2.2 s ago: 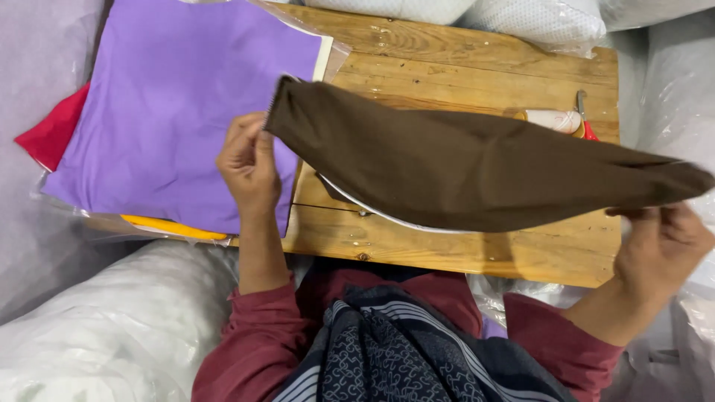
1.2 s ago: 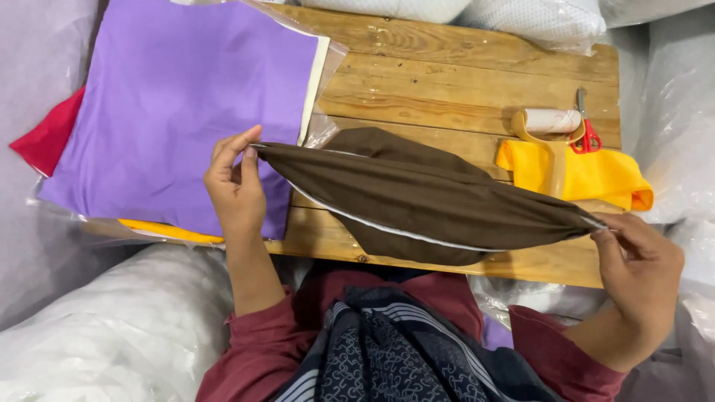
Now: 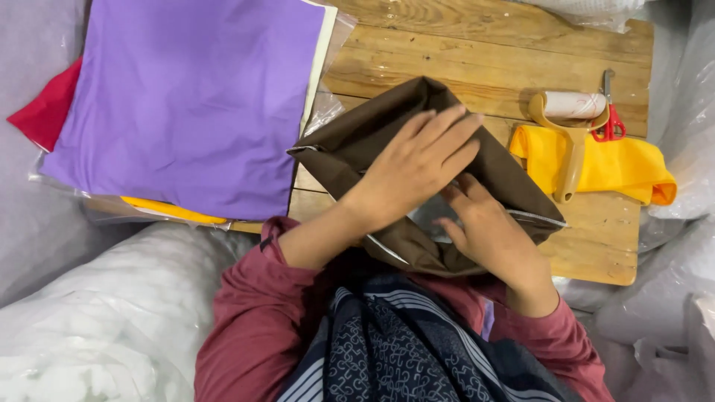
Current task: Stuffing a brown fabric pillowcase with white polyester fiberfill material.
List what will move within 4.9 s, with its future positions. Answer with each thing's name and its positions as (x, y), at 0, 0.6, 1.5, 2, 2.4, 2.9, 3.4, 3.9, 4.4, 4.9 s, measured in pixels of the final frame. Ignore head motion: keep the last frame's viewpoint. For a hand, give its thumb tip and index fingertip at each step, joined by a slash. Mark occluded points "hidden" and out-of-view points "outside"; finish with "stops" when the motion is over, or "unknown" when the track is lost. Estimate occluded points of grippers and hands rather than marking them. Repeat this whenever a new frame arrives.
brown fabric pillowcase: (430, 179) (454, 159) (427, 146) stops
handful of white fiberfill: hidden hidden hidden hidden (133, 397) outside (207, 318) outside (370, 238) (423, 122)
left hand: (465, 149)/(481, 140) (349, 183)/(362, 153) (211, 400)/outside outside outside/(63, 370) outside outside outside (405, 231)/(390, 212) (444, 101)/(449, 92)
right hand: (441, 219)/(437, 186) (452, 236)/(481, 154) (229, 341)/(246, 304) outside (155, 376)/(135, 380) outside (137, 318)/(193, 295) outside/(228, 392) (390, 256)/(391, 254) (439, 158)/(449, 126)

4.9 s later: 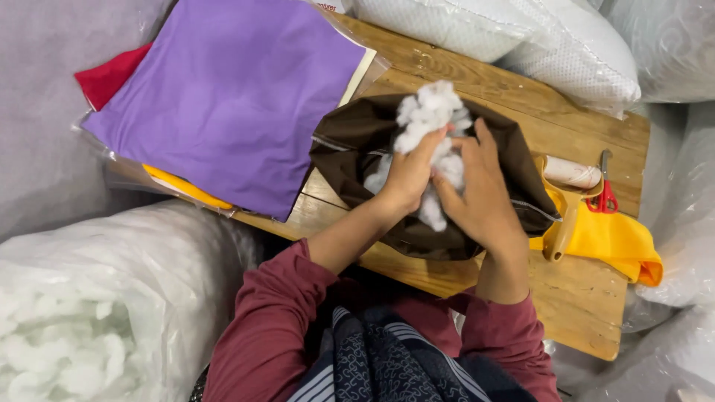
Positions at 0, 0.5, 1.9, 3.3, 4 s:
handful of white fiberfill: (428, 145) (459, 120) (401, 100) (407, 83) (434, 123)
left hand: (449, 132)/(455, 128) (461, 116)/(477, 86) (420, 88)/(411, 49) (405, 83)/(423, 51) (425, 118)/(418, 103)
right hand: (435, 176)/(449, 151) (469, 149)/(471, 149) (449, 140)/(460, 117) (460, 156)/(469, 119) (506, 142)/(491, 139)

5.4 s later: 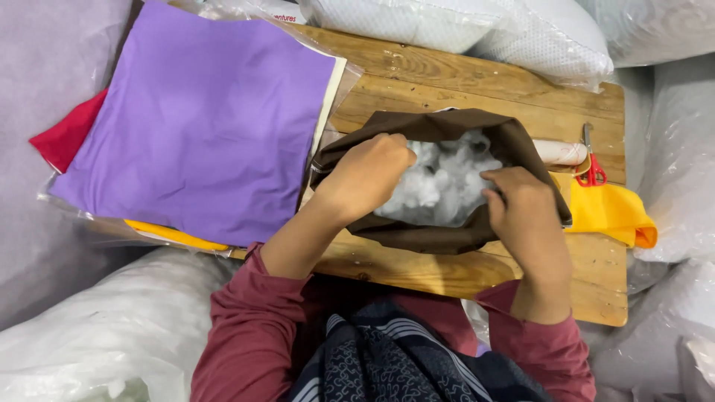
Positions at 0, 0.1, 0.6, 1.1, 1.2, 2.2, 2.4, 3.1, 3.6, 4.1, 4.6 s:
brown fabric pillowcase: (441, 181) (440, 177) (438, 166) (440, 176) (435, 174) (435, 177) (463, 186) (454, 188) (455, 176) (455, 194) (455, 194)
left hand: (394, 180)/(401, 166) (404, 184)/(421, 150) (400, 193)/(406, 187) (406, 176)/(417, 168) (422, 168)/(415, 158) (345, 168)/(321, 123) (334, 185)/(326, 156) (362, 214)/(374, 139) (362, 193)/(334, 133) outside outside
right hand: (481, 191)/(477, 176) (450, 206)/(449, 182) (429, 198)/(424, 194) (467, 186)/(462, 176) (454, 212)/(449, 201) (550, 209)/(553, 202) (630, 198)/(617, 208) (469, 222)/(465, 192) (495, 214)/(499, 159) outside outside

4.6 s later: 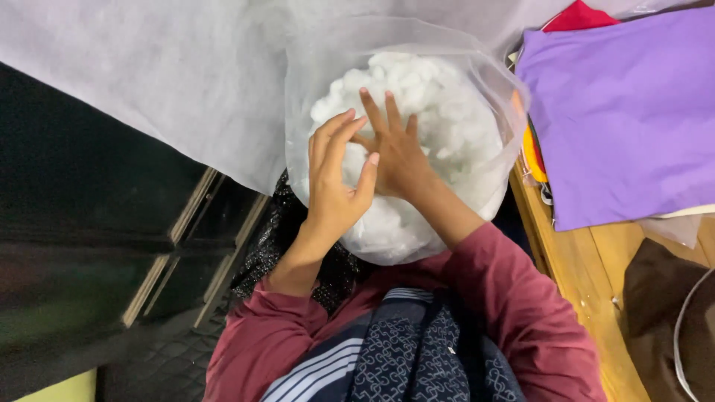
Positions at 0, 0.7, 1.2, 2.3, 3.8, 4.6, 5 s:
handful of white fiberfill: hidden (449, 187) (666, 218) outside outside outside outside
left hand: (373, 155)/(363, 119) (425, 201)/(451, 140) (426, 173)/(435, 132) outside outside outside outside
right hand: (368, 173)/(347, 132) (446, 195)/(451, 173) (566, 212)/(579, 200) outside outside outside outside

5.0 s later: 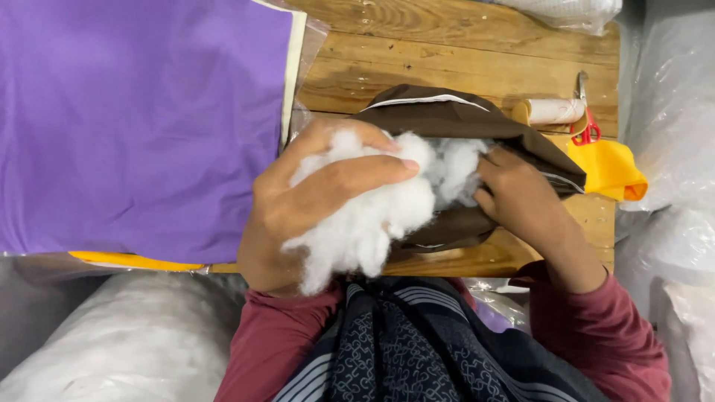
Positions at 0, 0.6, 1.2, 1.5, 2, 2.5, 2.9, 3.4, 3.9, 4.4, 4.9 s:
handful of white fiberfill: (360, 207) (396, 159) (414, 182) (403, 180) (397, 185) (391, 187) (389, 188) (410, 193) (442, 163) (469, 164) (388, 189)
left hand: (388, 180)/(411, 171) (419, 138)/(436, 114) (402, 154)/(445, 144) (410, 161)/(440, 141) (405, 162)/(437, 145) (405, 162)/(431, 144) (404, 163)/(427, 145) (426, 184)/(450, 162) (443, 160)/(486, 129) (497, 188)/(514, 135) (368, 230)/(384, 162)
right hand: (477, 190)/(476, 173) (466, 188)/(473, 189) (493, 186)/(497, 183) (466, 186)/(472, 185) (521, 196)/(525, 200) (459, 200)/(488, 210) (488, 193)/(508, 215) (680, 86)/(700, 79) (638, 98)/(673, 41) (479, 197)/(498, 152) (527, 178)/(502, 186)

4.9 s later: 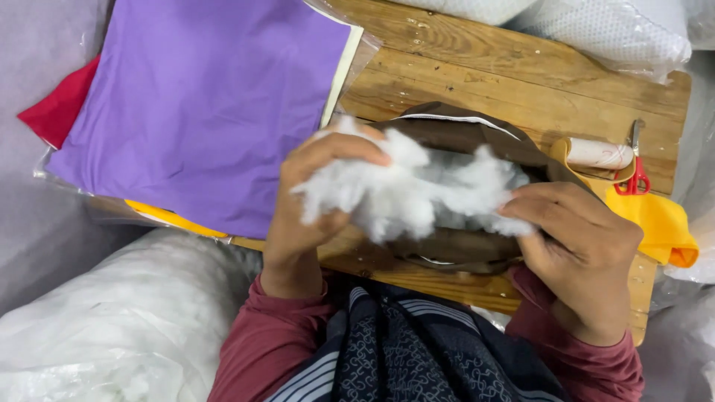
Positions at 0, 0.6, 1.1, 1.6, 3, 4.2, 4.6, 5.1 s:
brown fabric pillowcase: (464, 184) (458, 182) (457, 191) (460, 187) (470, 221) stops
handful of white fiberfill: (385, 188) (411, 180) (436, 216) (405, 171) (354, 213) (398, 260) (321, 204) (343, 196)
left hand: (344, 209)/(381, 159) (382, 158)/(374, 151) (410, 236)/(431, 214) (396, 188)/(410, 151) (371, 201)/(357, 174) (406, 273)/(402, 243) (324, 208)/(314, 190) (338, 219)/(336, 160)
right hand: (530, 206)/(503, 210) (479, 212)/(475, 197) (470, 227)/(450, 223) (468, 217)/(464, 194) (428, 233)/(431, 201) (424, 272)/(420, 271) (504, 255)/(469, 237) (434, 207)/(411, 180)

